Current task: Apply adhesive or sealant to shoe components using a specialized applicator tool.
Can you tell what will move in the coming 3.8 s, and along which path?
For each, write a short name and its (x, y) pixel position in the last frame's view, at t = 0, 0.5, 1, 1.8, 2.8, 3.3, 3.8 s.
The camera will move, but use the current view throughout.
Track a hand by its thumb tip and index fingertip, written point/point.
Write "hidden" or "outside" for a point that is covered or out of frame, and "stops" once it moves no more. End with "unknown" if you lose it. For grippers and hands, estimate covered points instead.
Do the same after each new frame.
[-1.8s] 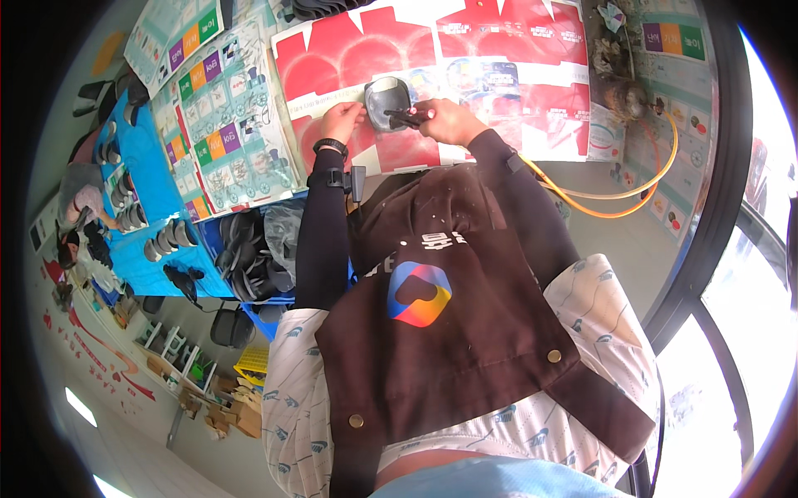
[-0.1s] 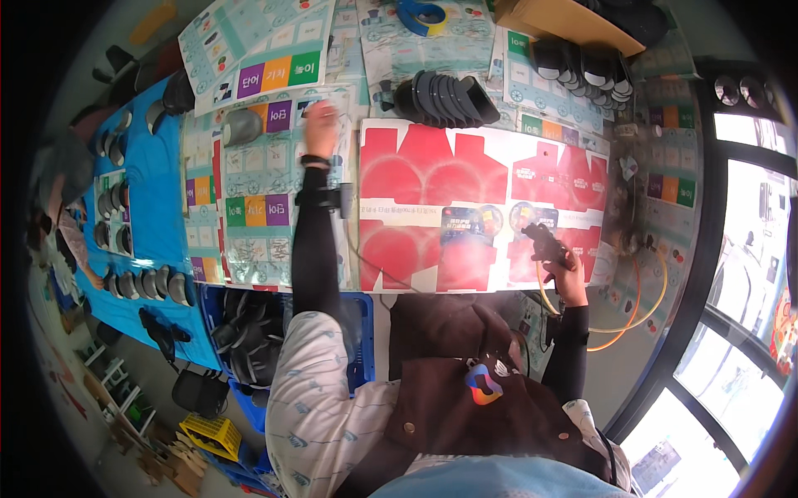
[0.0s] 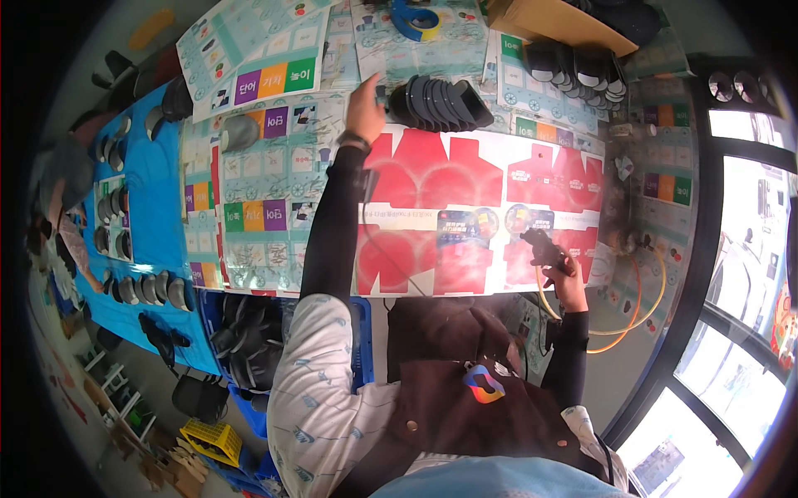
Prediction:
black adhesive spray gun with hoses: (546, 250) (557, 270) (551, 237) (546, 274) (556, 281) (527, 274) (499, 256)
dark curved shoe toe cap: (401, 101) (393, 114) (343, 275) (520, 306) (437, 313) (458, 248) (460, 244)
left hand: (374, 103)/(371, 79) (389, 94)/(391, 85) (338, 277)/(325, 268) (514, 298)/(500, 268) (418, 311)/(412, 288) (445, 245)/(438, 234) (442, 237)/(437, 228)
right hand: (548, 271)/(544, 247) (562, 284)/(557, 268) (552, 253)/(545, 239) (540, 294)/(540, 275) (554, 292)/(545, 284) (531, 292)/(530, 272) (502, 268)/(501, 264)

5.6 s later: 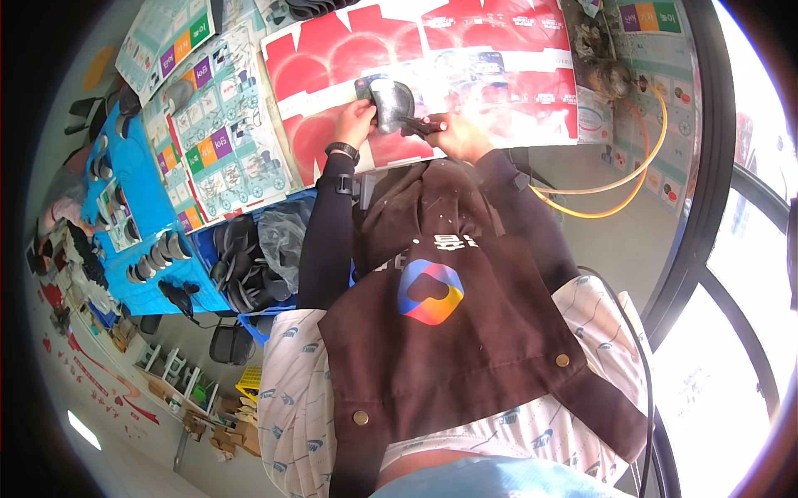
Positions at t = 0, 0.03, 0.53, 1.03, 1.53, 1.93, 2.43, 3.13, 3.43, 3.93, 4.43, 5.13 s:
black adhesive spray gun with hoses: (423, 126) (425, 126) (432, 125) (414, 99) (412, 92) (407, 99) (416, 117) (465, 81) (447, 82) (435, 79) (473, 104) (477, 93)
dark curved shoe toe cap: (393, 106) (394, 105) (397, 104) (388, 105) (385, 105) (385, 105) (378, 103) (229, 130) (185, 125) (188, 116) stops
dark curved shoe toe cap: hidden hidden hidden hidden hidden hidden hidden (307, 4) (307, 4) (307, 4) (308, 4) (331, 109)
left hand: (374, 106)/(371, 100) (375, 106)/(372, 100) (387, 105)/(374, 98) (362, 108)/(355, 105) (319, 126)/(319, 121) (325, 119)/(325, 117) (347, 108)/(348, 109) (224, 139)/(224, 138) (186, 141)/(186, 141) (194, 128)/(195, 125) (319, 9)/(314, 11) (338, 114)/(329, 120)
right hand: (427, 129)/(428, 127) (428, 131)/(428, 129) (444, 127)/(444, 127) (417, 109)/(415, 111) (418, 104)/(413, 99) (416, 111)/(411, 100) (424, 125)/(424, 124) (470, 95)/(457, 84) (453, 96)/(442, 84) (440, 92)/(432, 79) (478, 127)/(471, 108) (478, 110)/(474, 88)

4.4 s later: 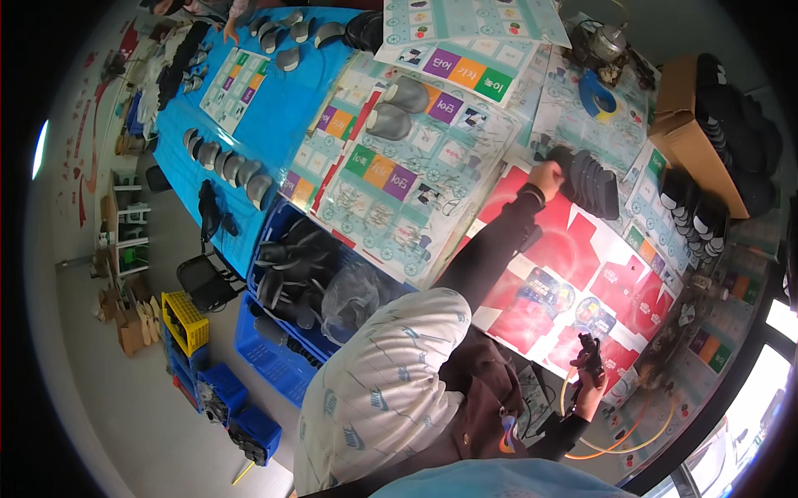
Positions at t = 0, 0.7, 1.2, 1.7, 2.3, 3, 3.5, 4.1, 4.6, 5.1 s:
black adhesive spray gun with hoses: (590, 357) (600, 357) (592, 372) (573, 339) (568, 344) (568, 346) (557, 351) (566, 349) (568, 336) (571, 330)
dark curved shoe toe cap: (561, 166) (506, 269) (531, 290) (543, 311) (540, 311) (545, 316) (548, 320) stops
left hand: (562, 178)/(558, 174) (504, 272)/(494, 269) (519, 282)/(511, 269) (534, 299)/(526, 286) (527, 291)/(522, 284) (529, 289)/(527, 285) (530, 291)/(527, 287) (538, 300)/(530, 291) (526, 291)/(520, 279) (487, 277)/(484, 268)
right hand: (581, 374)/(587, 358) (592, 367)/(600, 351) (583, 386)/(590, 369) (574, 345)/(569, 343) (570, 352)/(567, 350) (568, 351)/(565, 343) (558, 356)/(554, 348) (570, 357)/(567, 353) (564, 349)/(559, 342) (565, 341)/(560, 339)

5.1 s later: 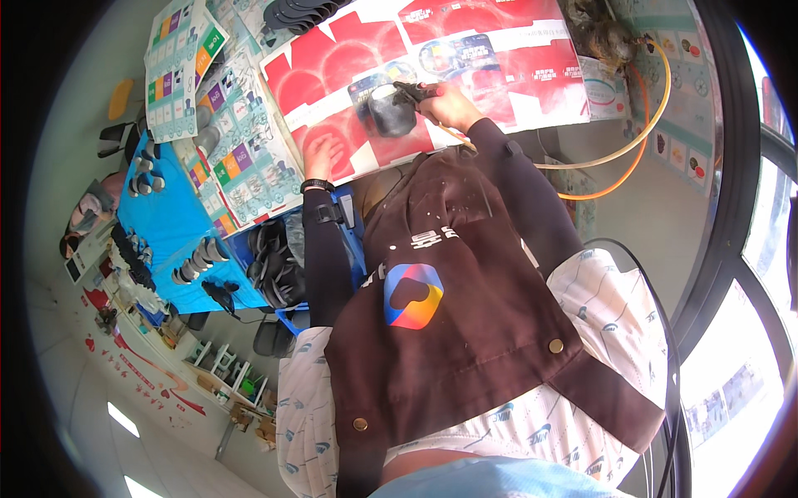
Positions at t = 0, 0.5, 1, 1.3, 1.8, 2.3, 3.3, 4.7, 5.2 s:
black adhesive spray gun with hoses: (416, 93) (422, 109) (427, 108) (448, 90) (440, 74) (405, 76) (422, 80) (525, 79) (548, 73)
dark curved shoe toe cap: (390, 111) (390, 111) (389, 107) (381, 112) (222, 169) (216, 177) (222, 157) (215, 158) (215, 158)
dark curved shoe toe cap: hidden hidden hidden hidden hidden hidden hidden (252, 36) (320, 73)
left hand: (329, 137)/(329, 134) (338, 128)/(340, 126) (371, 112)/(371, 116) (386, 115)/(382, 119) (234, 172)/(234, 174) (230, 170)/(231, 178) (232, 163)/(227, 170) (245, 49)/(235, 54) (316, 86)/(317, 82)
right hand: (422, 107)/(423, 110) (428, 123)/(428, 124) (438, 122)/(435, 116) (455, 107)/(451, 93) (451, 86)/(440, 78) (415, 88)/(406, 78) (421, 97)/(414, 80) (534, 100)/(521, 82) (557, 90)/(543, 74)

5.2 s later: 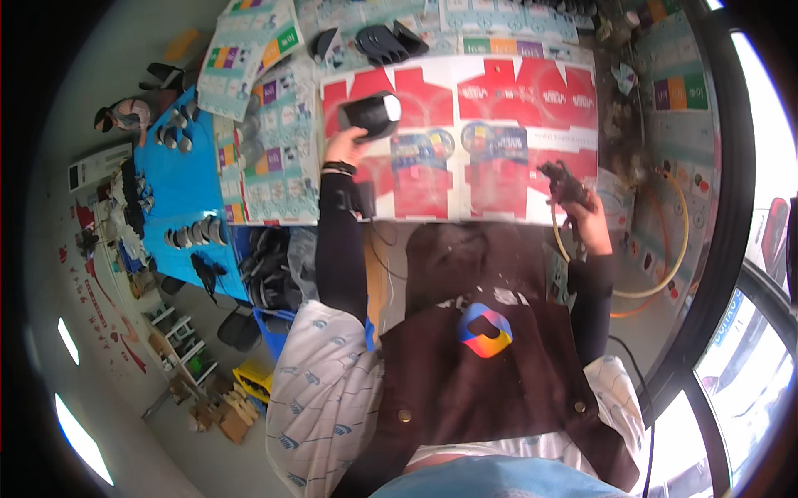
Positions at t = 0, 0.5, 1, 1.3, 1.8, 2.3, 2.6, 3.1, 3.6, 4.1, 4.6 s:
black adhesive spray gun with hoses: (565, 186) (537, 187) (500, 183) (490, 182) (490, 174) (497, 189) (491, 186) (495, 190) (499, 184) (482, 186) (472, 173)
dark curved shoe toe cap: (370, 116) (440, 174) (454, 173) (460, 173) (460, 175) (462, 175) (461, 174) (461, 174) (463, 176) (452, 173) (452, 174)
left hand: (364, 127)/(365, 123) (425, 176)/(409, 169) (449, 176)/(436, 168) (449, 175)/(440, 165) (448, 171)/(443, 165) (451, 171)/(445, 164) (446, 168)/(442, 163) (442, 166)/(444, 164) (453, 169)/(446, 165) (439, 170)/(431, 163) (429, 169)/(428, 165)
right hand: (567, 203)/(561, 185) (538, 205)/(528, 189) (505, 201)/(508, 187) (493, 191)/(495, 186) (492, 181)/(494, 180) (500, 192)/(502, 193) (491, 192)/(493, 186) (490, 197)/(490, 195) (500, 197)/(503, 189) (482, 202)/(482, 196) (478, 185)/(477, 182)

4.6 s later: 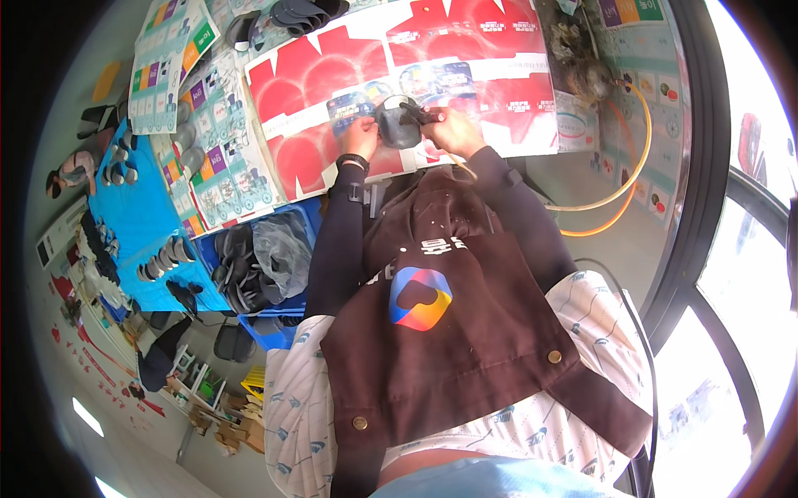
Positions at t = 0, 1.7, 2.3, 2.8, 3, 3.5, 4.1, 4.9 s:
black adhesive spray gun with hoses: (420, 116) (425, 136) (467, 105) (416, 104) (407, 104) (418, 116) (486, 129) (550, 118)
dark curved shoe toe cap: (399, 122) (399, 120) (289, 136) (211, 183) (207, 184) stops
dark curved shoe toe cap: (242, 30) (242, 30) (242, 30) (242, 30) (242, 30) (236, 35) (291, 86) (471, 116)
left hand: (376, 124)/(374, 121) (372, 119)/(373, 122) (287, 148)/(283, 145) (225, 190)/(220, 200) (223, 195)/(220, 207) (250, 38)/(227, 47) (292, 75)/(303, 64) (460, 103)/(447, 93)
right hand: (428, 126)/(428, 124) (434, 142)/(430, 138) (474, 120)/(463, 110) (426, 120)/(416, 112) (411, 119)/(401, 105) (421, 140)/(415, 113) (488, 150)/(483, 132) (555, 136)/(547, 128)

